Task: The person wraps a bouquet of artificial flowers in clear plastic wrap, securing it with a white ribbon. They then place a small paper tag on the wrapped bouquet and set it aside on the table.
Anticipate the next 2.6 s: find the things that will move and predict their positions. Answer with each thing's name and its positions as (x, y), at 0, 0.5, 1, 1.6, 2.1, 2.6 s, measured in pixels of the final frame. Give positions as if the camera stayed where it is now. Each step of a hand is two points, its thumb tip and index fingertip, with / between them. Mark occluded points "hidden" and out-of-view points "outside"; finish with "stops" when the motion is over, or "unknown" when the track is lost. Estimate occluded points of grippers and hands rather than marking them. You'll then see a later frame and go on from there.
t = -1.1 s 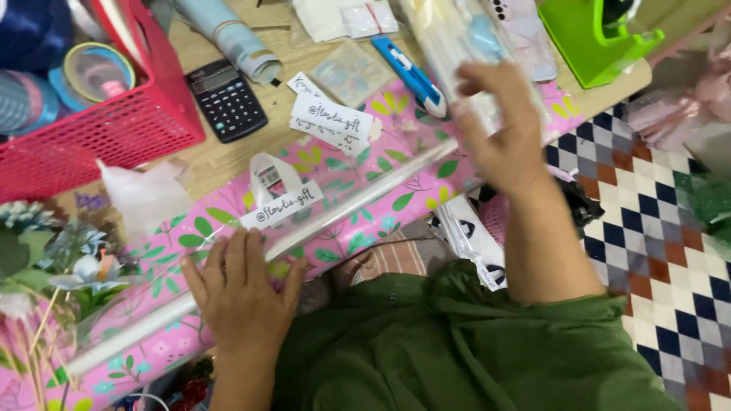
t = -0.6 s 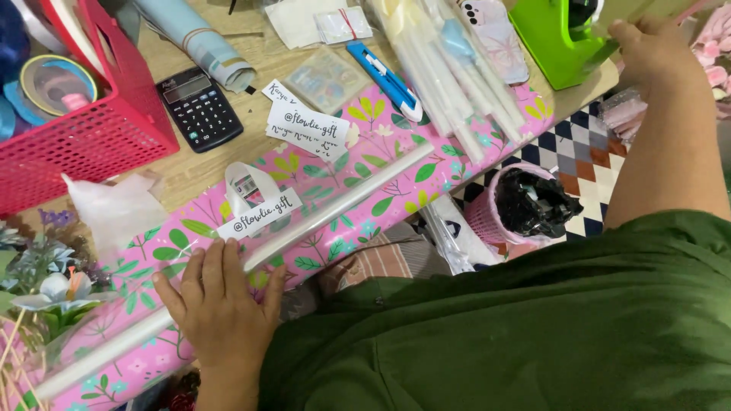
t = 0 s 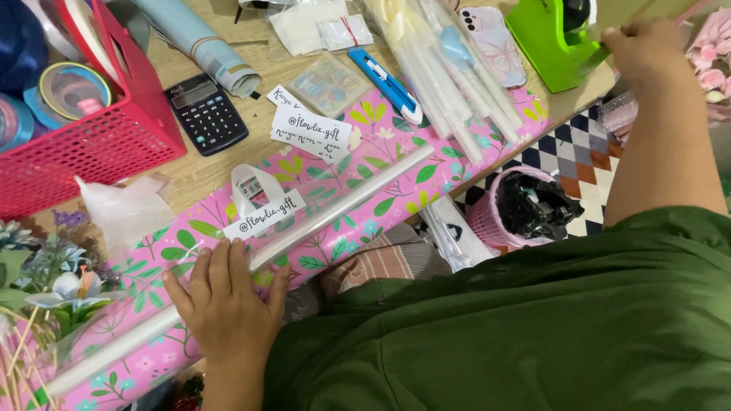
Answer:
small piece of clear adhesive tape: (601, 32) (606, 35) (603, 50) (444, 130) (263, 221) (241, 215)
left hand: (283, 263)/(236, 244) (284, 261)/(235, 243) (282, 261)/(235, 242) (280, 265)/(230, 248) (272, 273)/(231, 242) (271, 269)/(222, 248)
right hand: (605, 29)/(617, 35) (616, 34)/(623, 39) (607, 50)/(609, 54) (604, 49)/(584, 87) (271, 214)/(259, 217) (263, 226)/(228, 204)

